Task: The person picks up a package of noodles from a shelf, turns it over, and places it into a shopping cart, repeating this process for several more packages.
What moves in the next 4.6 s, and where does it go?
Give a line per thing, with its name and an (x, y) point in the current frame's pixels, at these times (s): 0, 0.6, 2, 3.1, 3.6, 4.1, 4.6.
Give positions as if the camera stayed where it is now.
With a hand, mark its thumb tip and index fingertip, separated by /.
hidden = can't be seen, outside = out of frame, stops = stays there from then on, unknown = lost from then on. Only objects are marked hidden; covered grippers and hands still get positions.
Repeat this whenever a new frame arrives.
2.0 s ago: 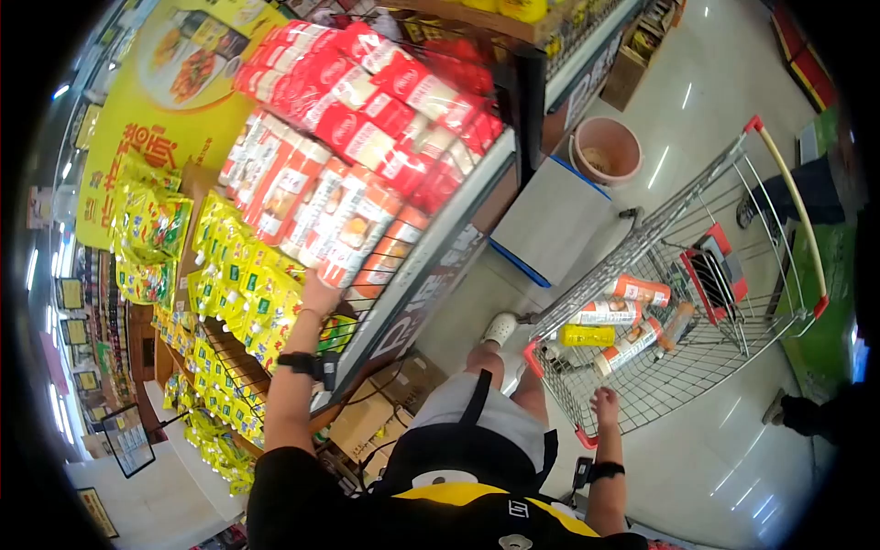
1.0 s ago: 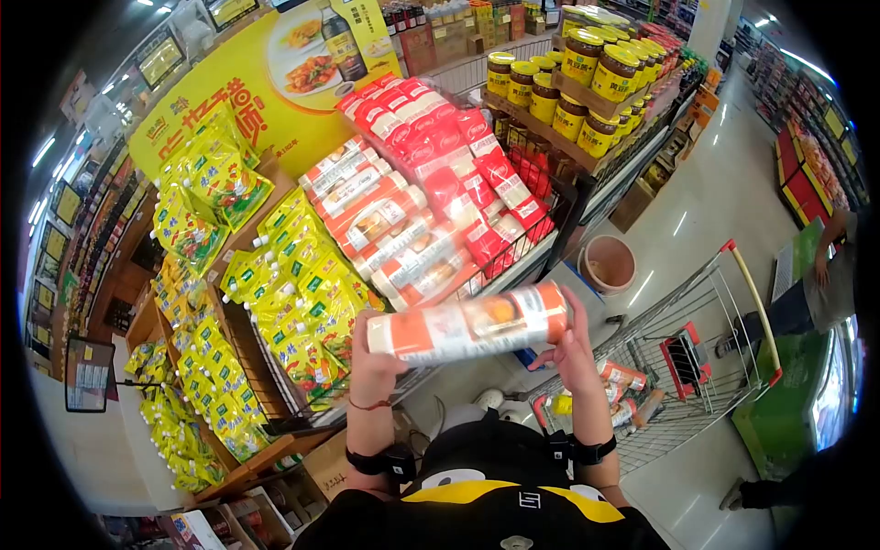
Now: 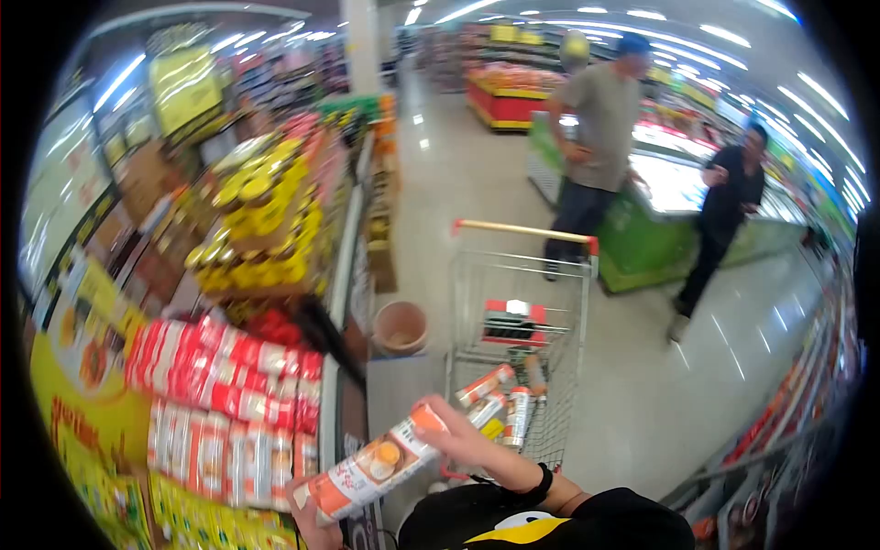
orange and white noodle package: (371, 467) (488, 457) (521, 426) (509, 410) (448, 416) (415, 432) (372, 459)
left hand: (309, 500)/(302, 480) (398, 454)/(401, 445) (408, 403)/(422, 396) (417, 374)/(431, 361) (392, 397)/(398, 379) (367, 425)/(370, 403) (355, 451)/(355, 433)
right hand: (419, 433)/(417, 414) (512, 456)/(517, 433) (574, 420)/(559, 403) (583, 398)/(575, 381) (537, 403)/(538, 383) (507, 408)/(508, 380) (472, 437)/(474, 397)

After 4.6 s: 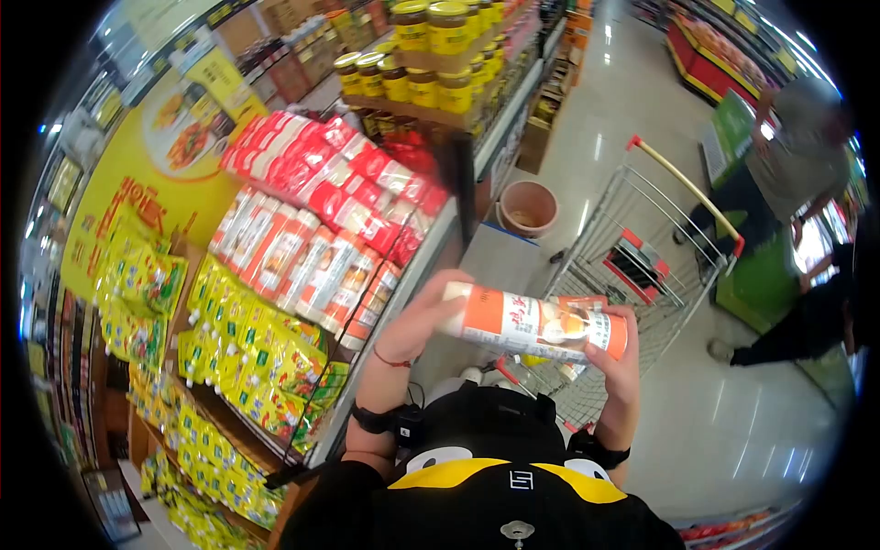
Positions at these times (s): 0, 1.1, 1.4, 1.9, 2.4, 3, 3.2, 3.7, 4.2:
orange and white noodle package: (533, 324) (547, 388) (546, 392) (560, 394) stops
orange and white noodle package: (327, 276) (327, 276) (328, 272) (318, 270) (489, 243) (626, 344) (611, 368) (666, 313) (620, 327)
left hand: (461, 301)/(470, 282) (326, 308)/(306, 289) (330, 312)/(304, 288) (317, 318)/(296, 296) (461, 325)/(503, 277) (578, 270)/(590, 234) (593, 262)/(602, 235) (600, 355)/(616, 302) (549, 263)/(560, 251)
right hand: (587, 350)/(607, 309) (571, 395)/(569, 403) (572, 398)/(572, 402) (595, 389)/(602, 386) (520, 332)/(521, 272) (632, 398)/(626, 336) (616, 418)/(616, 351) (632, 353)/(663, 310) (690, 374)/(698, 333)

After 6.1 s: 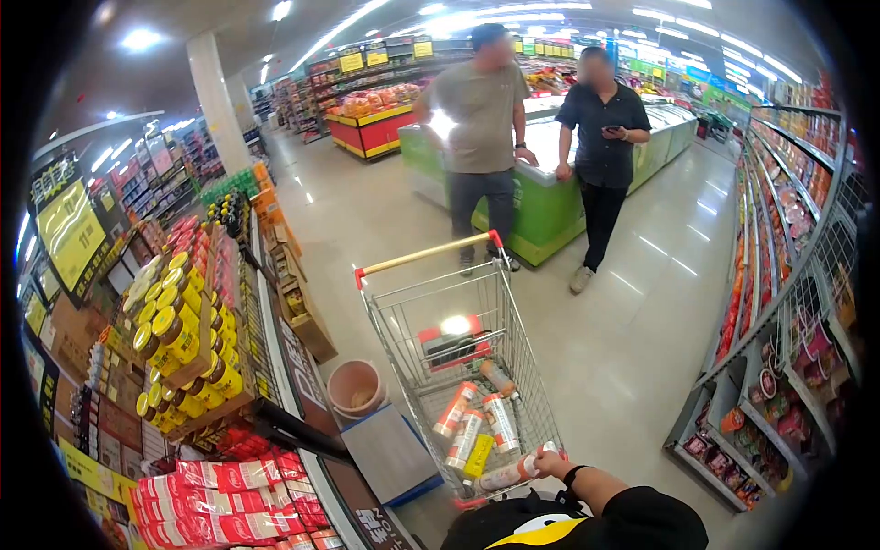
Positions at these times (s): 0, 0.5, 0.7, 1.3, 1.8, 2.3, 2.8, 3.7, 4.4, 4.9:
orange and white noodle package: hidden hidden hidden (452, 493) (478, 458) (422, 450) (424, 463) (418, 455) (429, 459) (410, 449)

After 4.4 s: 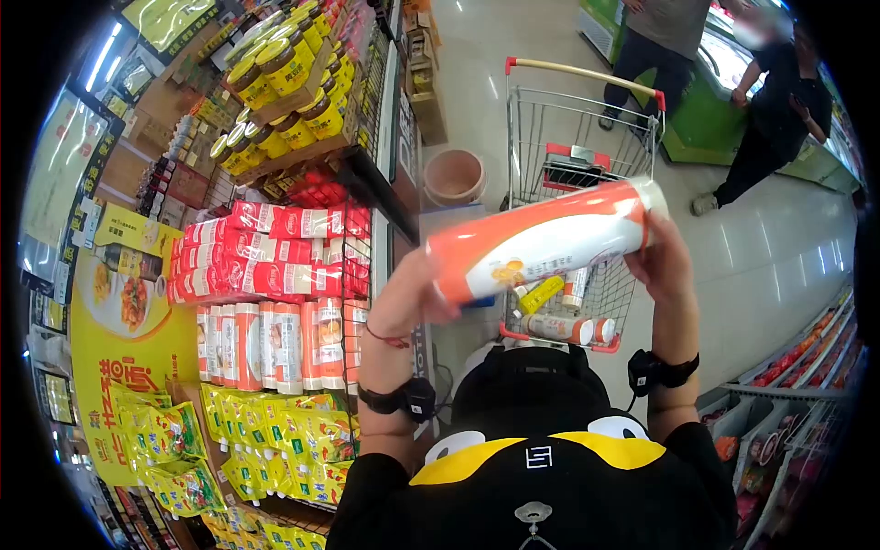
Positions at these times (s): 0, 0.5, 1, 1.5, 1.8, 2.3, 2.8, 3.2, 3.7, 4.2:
orange and white noodle package: (545, 241) (557, 197) (543, 194) (573, 173) (558, 173) (543, 184) (544, 205) (580, 213) (594, 223) (544, 254)
left hand: (438, 251)/(467, 244) (398, 246)/(516, 279) (436, 246)/(438, 325) (465, 212)/(503, 195) (473, 240)/(547, 271) (471, 253)/(514, 253) (492, 293)/(447, 234) (514, 288)/(532, 298) (524, 326)/(513, 251) (559, 291)/(553, 240)
right hand: (654, 207)/(623, 207) (667, 138)/(630, 95) (658, 159)/(629, 153) (635, 97)/(638, 91) (619, 79)/(613, 92) (590, 100)/(581, 97) (648, 146)/(632, 106) (679, 146)/(616, 126) (689, 148)/(623, 141) (551, 235)/(548, 193)

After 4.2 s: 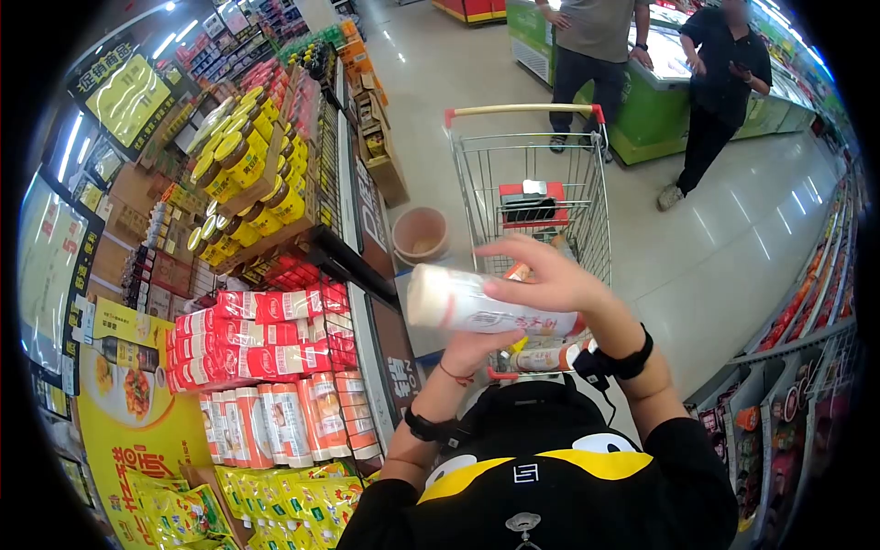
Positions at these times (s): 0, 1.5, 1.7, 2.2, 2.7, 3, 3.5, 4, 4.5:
orange and white noodle package: (495, 305) (546, 323) (546, 311) (531, 314) (514, 321) (509, 325) (509, 321) (515, 287) (521, 302)
left hand: (519, 334)/(505, 288) (485, 319)/(485, 311) (484, 298)/(486, 295) (466, 301)/(470, 307) (450, 310)/(450, 311) (442, 317)/(445, 318) (435, 313)/(443, 321) (434, 280)/(450, 284) (446, 300)/(456, 297)
right hand: (492, 291)/(485, 251) (599, 321)/(605, 302) (608, 310)/(609, 297) (615, 288)/(599, 290) (601, 293)/(582, 297) (595, 291)/(575, 296) (583, 282)/(567, 291) (586, 253)/(573, 262) (597, 263)/(583, 269)

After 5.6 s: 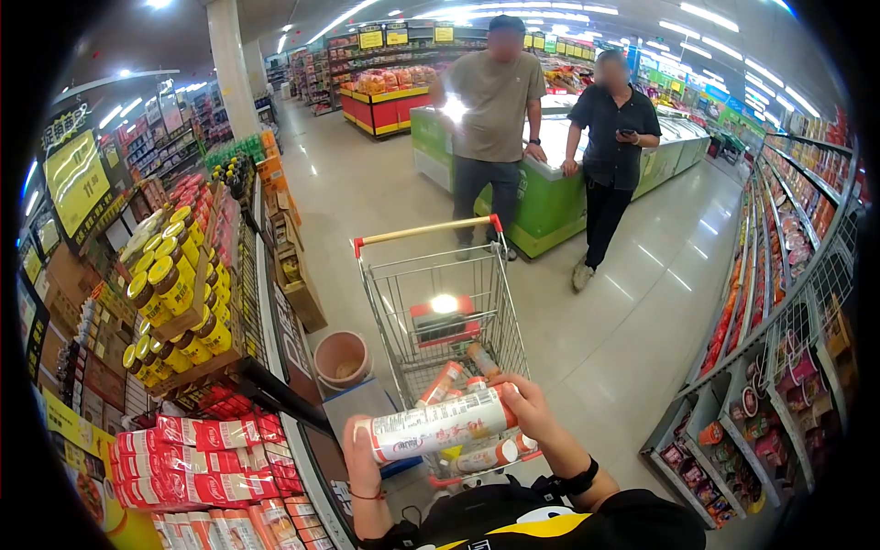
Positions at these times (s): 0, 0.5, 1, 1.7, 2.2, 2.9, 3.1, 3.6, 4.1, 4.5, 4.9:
orange and white noodle package: (437, 423) (445, 439) (468, 452) (451, 461) (442, 441) stops
orange and white noodle package: (248, 546) (248, 546) (248, 546) (248, 546) (246, 542) outside (253, 540) (369, 443) (418, 415) (420, 429) (426, 425)
left hand: (359, 428)/(374, 425) (383, 434)/(395, 434) (317, 523)/(319, 523) outside outside outside outside/(262, 547) (355, 492)/(365, 459) (365, 467)/(343, 420) (314, 445)/(339, 427) (356, 446)/(343, 419)
right hand: (502, 389)/(492, 388) (488, 415)/(486, 410) (492, 421)/(505, 404) (470, 437)/(478, 436) (526, 431)/(530, 440) (525, 422)/(528, 425) (489, 409)/(490, 411) (399, 396)/(386, 359) (496, 392)/(473, 352) (510, 395)/(483, 370) (514, 368)/(479, 368)

